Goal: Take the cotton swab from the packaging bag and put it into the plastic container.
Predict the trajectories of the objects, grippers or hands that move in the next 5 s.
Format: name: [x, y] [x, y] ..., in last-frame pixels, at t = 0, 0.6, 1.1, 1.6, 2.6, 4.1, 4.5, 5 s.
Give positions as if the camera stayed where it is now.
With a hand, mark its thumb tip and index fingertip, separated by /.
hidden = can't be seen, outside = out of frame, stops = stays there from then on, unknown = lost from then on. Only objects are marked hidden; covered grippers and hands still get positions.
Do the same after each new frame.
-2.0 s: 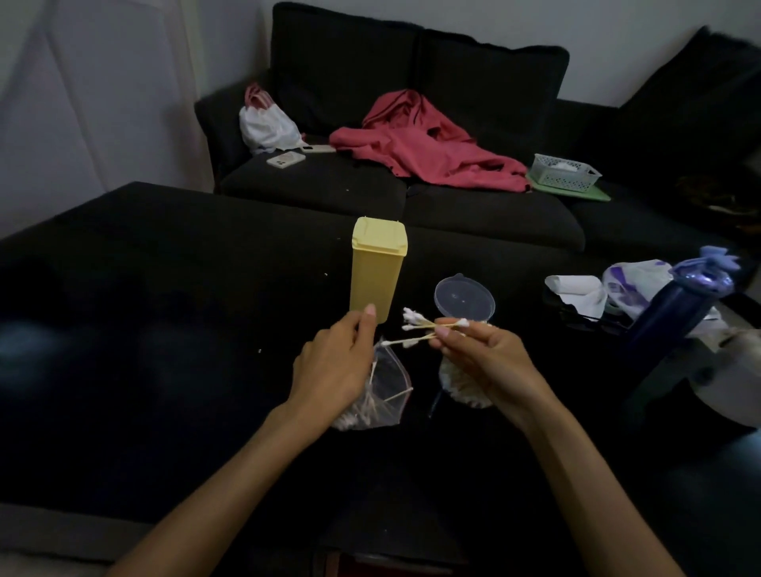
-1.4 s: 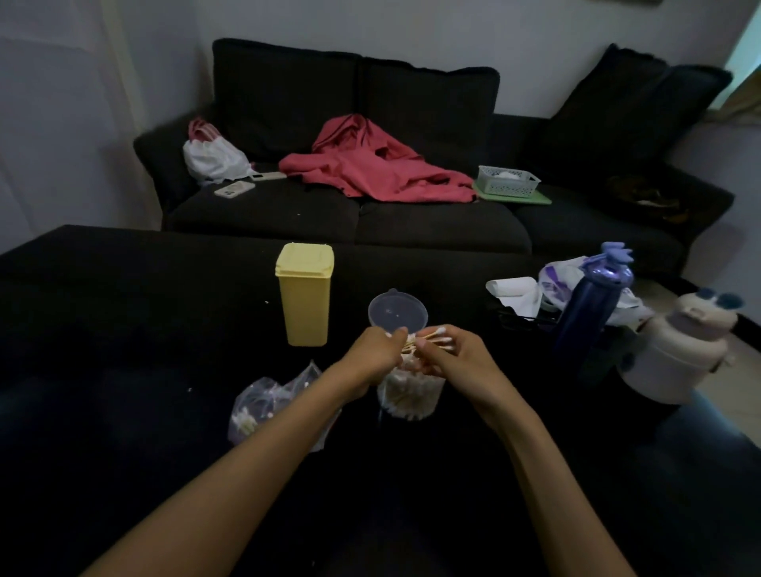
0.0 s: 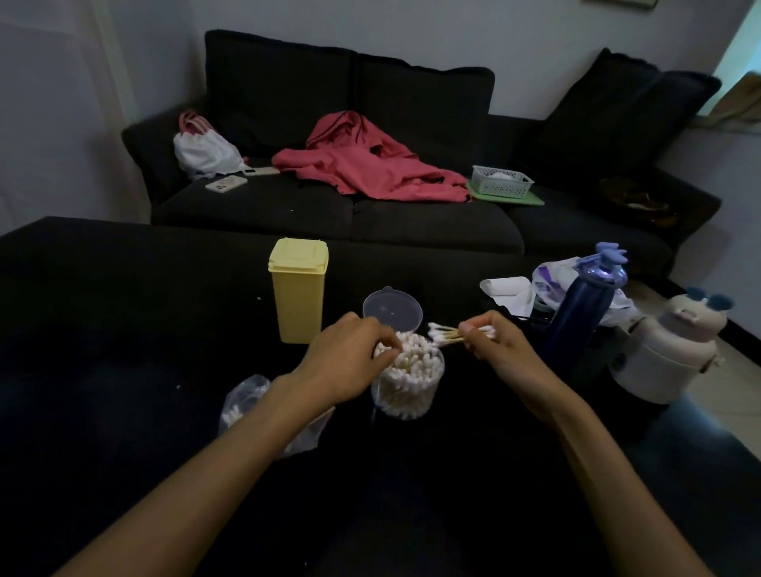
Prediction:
round clear swab container with hinged lid: [408, 377] [407, 376] [402, 379] [415, 377] [390, 384] [397, 372] stops
small bunch of cotton swabs: [459, 333] [419, 344] [406, 349] [442, 350] [398, 354] hidden hidden hidden
left hand: [401, 344]/[403, 343] [380, 374]/[395, 351] [381, 375]/[396, 351] [422, 386]/[426, 357] [378, 378]/[379, 348] [397, 409]/[408, 347] [397, 413]/[407, 350] [396, 395]/[402, 337]
right hand: [459, 323]/[454, 328] [410, 339]/[412, 339] [398, 355]/[403, 352] [435, 338]/[434, 343] [392, 372]/[388, 348] [420, 349]/[409, 349] [403, 365]/[401, 358] [410, 366]/[414, 358]

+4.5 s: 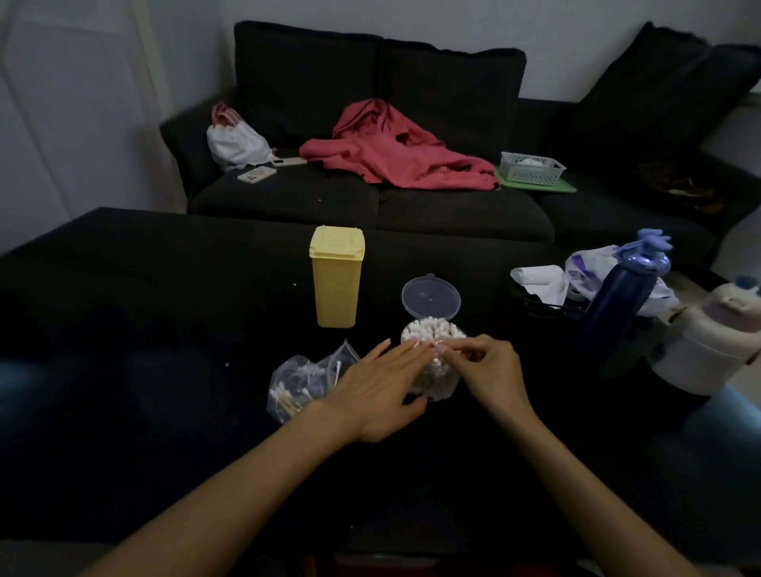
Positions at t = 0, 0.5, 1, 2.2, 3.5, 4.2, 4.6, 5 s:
clear plastic zip bag: [309, 383] [309, 383] [309, 383] [313, 365] [321, 378] [323, 380] [327, 372] [320, 366]
small bunch of cotton swabs: hidden hidden hidden [348, 372] [349, 384] [355, 380] [357, 375] [373, 358]
left hand: [434, 394]/[443, 334] [433, 377]/[438, 321] [354, 346]/[389, 318] [339, 384]/[344, 382] [346, 389]/[334, 389] [346, 385]/[342, 388] [344, 376]/[347, 376] [328, 366]/[327, 370]
right hand: [438, 349]/[437, 343] [445, 350]/[450, 342] [434, 351]/[453, 348] [362, 378]/[365, 370] [346, 390]/[340, 396] [349, 384]/[345, 388] [352, 377]/[349, 380] [365, 359]/[361, 362]

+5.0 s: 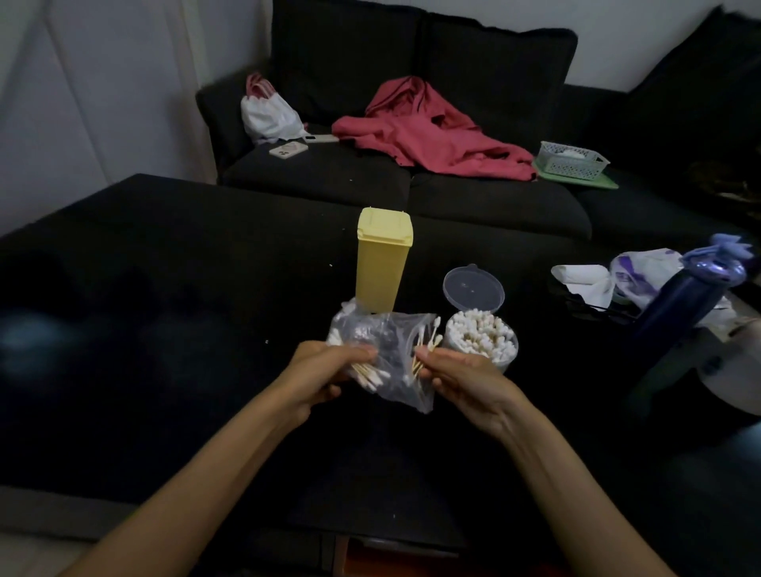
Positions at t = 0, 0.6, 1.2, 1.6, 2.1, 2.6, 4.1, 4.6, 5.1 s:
clear plastic zip bag: [383, 355] [359, 349] stops
small bunch of cotton swabs: [423, 349] [442, 320] [499, 317] [486, 295] [495, 269] [537, 315] hidden hidden hidden
left hand: [375, 352]/[372, 356] [368, 312]/[337, 289] [502, 292]/[493, 330] [479, 275]/[485, 305] [479, 259]/[498, 278] [491, 328]/[498, 315] [498, 338]/[506, 309] [488, 330]/[490, 297] [476, 334]/[479, 300]
right hand: [413, 348]/[410, 352] [433, 321]/[424, 318] [493, 324]/[495, 337] [489, 291]/[480, 301] [508, 248]/[496, 261] [539, 304]/[532, 307] [522, 312]/[510, 321] [508, 325]/[506, 318] [504, 320]/[518, 324]

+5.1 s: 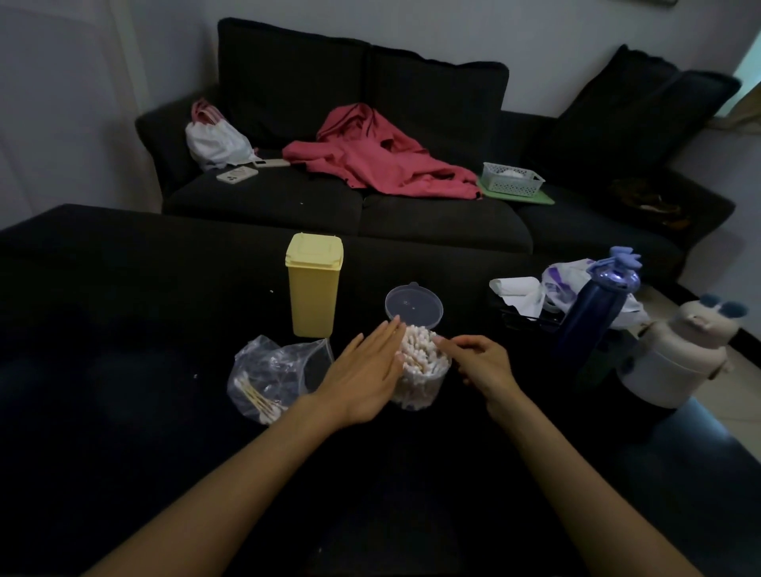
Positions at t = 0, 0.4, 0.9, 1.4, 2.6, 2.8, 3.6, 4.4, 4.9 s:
clear plastic zip bag: [277, 377] [277, 377] [277, 377] [277, 377] [330, 393] [327, 405] [292, 382] [319, 415] [319, 415]
small bunch of cotton swabs: [258, 399] [258, 399] [258, 399] [258, 399] [307, 390] [310, 392] [330, 387] [350, 382] [410, 363]
left hand: [403, 353]/[407, 319] [406, 388]/[414, 340] [385, 373]/[401, 321] [258, 393]/[221, 389] [300, 404]/[310, 394] [308, 400]/[307, 395] [247, 372]/[219, 353] [293, 338]/[297, 361] [400, 331]/[405, 360]
right hand: [432, 338]/[447, 340] [419, 357]/[448, 354] [448, 331]/[457, 346] [293, 403]/[312, 401] [320, 410]/[315, 408] [306, 411]/[304, 416] [342, 397]/[325, 415] [363, 391]/[351, 414] [414, 367]/[396, 380]

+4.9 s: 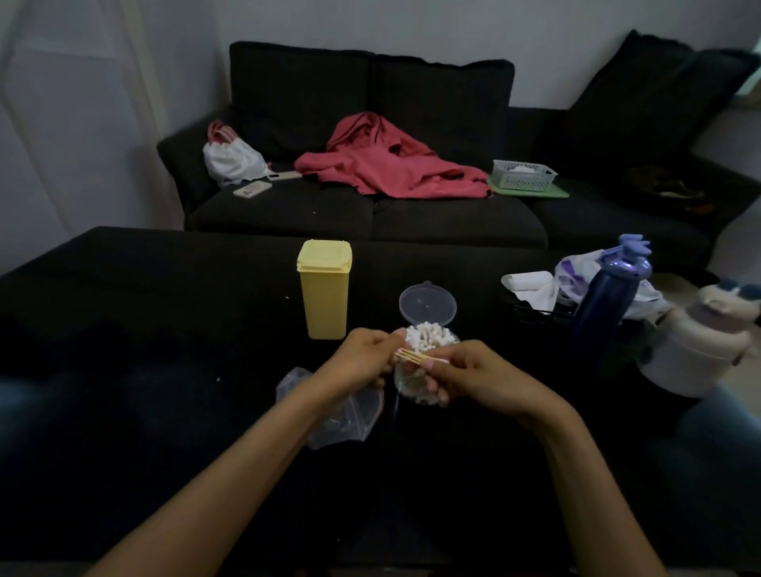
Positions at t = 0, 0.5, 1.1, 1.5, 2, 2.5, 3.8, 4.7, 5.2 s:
round clear swab container with hinged lid: [426, 360] [426, 360] [428, 364] [413, 367] [413, 371] [412, 374] [412, 374] [427, 370] [427, 370]
small bunch of cotton swabs: [416, 357] [461, 291] [481, 311] [469, 324] [418, 334] [402, 340] hidden hidden hidden
left hand: [406, 327]/[413, 354] [446, 291]/[449, 304] [441, 330]/[435, 332] [395, 356]/[411, 341] [393, 356]/[390, 349] [395, 356]/[394, 352] [407, 360]/[410, 352] [428, 335]/[410, 308] [420, 342]/[409, 310]
right hand: [421, 361]/[404, 374] [453, 294]/[440, 290] [475, 306]/[474, 303] [462, 325]/[459, 319] [411, 348]/[406, 340] [399, 357]/[394, 347] [416, 350]/[411, 350] [451, 338]/[448, 331] [474, 347]/[486, 355]

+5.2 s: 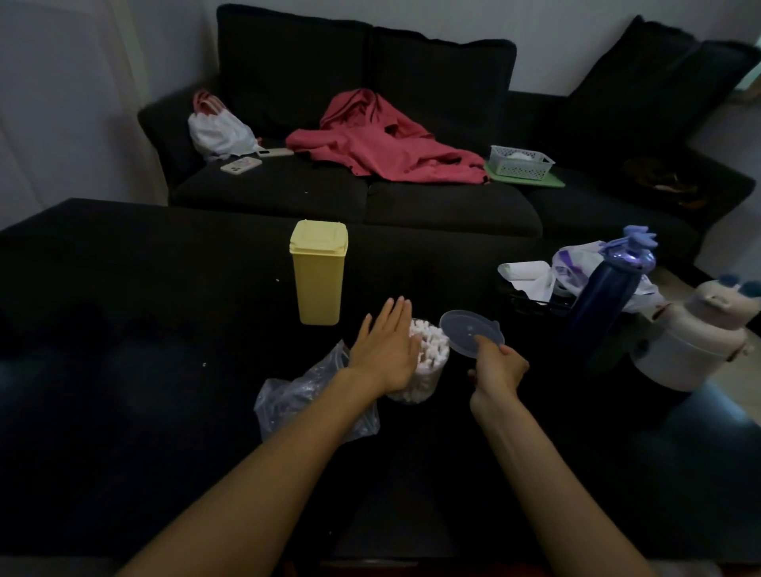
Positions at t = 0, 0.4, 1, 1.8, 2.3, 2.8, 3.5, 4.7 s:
round clear swab container with hinged lid: [420, 362] [420, 362] [428, 372] [424, 348] [420, 343] [418, 344] [415, 342] [404, 318]
left hand: [418, 331]/[407, 297] [431, 339]/[413, 311] [394, 335]/[435, 282] [430, 350]/[432, 322] [423, 346]/[419, 334] [412, 350]/[421, 311] [411, 350]/[408, 340] [283, 371]/[294, 320]
right hand: [473, 337]/[484, 345] [488, 319]/[476, 317] [463, 327]/[448, 325] [433, 372]/[434, 336] [429, 366]/[429, 339] [424, 358]/[428, 312] [418, 357]/[419, 336] [331, 376]/[328, 317]

